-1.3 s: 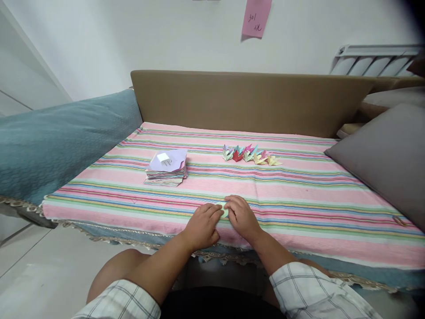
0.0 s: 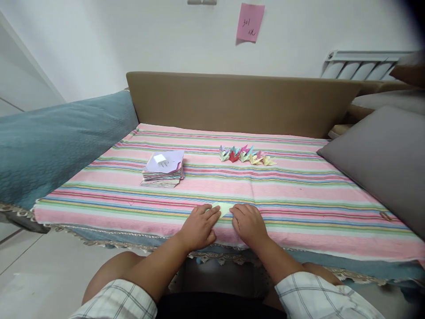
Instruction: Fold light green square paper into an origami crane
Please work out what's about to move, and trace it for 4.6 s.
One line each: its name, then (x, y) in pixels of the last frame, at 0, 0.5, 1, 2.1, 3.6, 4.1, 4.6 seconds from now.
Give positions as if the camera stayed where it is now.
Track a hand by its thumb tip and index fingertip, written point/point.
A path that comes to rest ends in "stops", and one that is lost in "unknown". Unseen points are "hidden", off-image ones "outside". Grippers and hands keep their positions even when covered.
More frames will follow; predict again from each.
left hand: (211, 232)/(223, 214) (215, 234)/(222, 213) (212, 232)/(221, 214) (215, 211)/(219, 201) (225, 245)/(226, 214) (220, 226)/(221, 216) (219, 216)/(217, 215)
right hand: (235, 215)/(230, 211) (214, 229)/(213, 206) (220, 228)/(224, 203) unknown

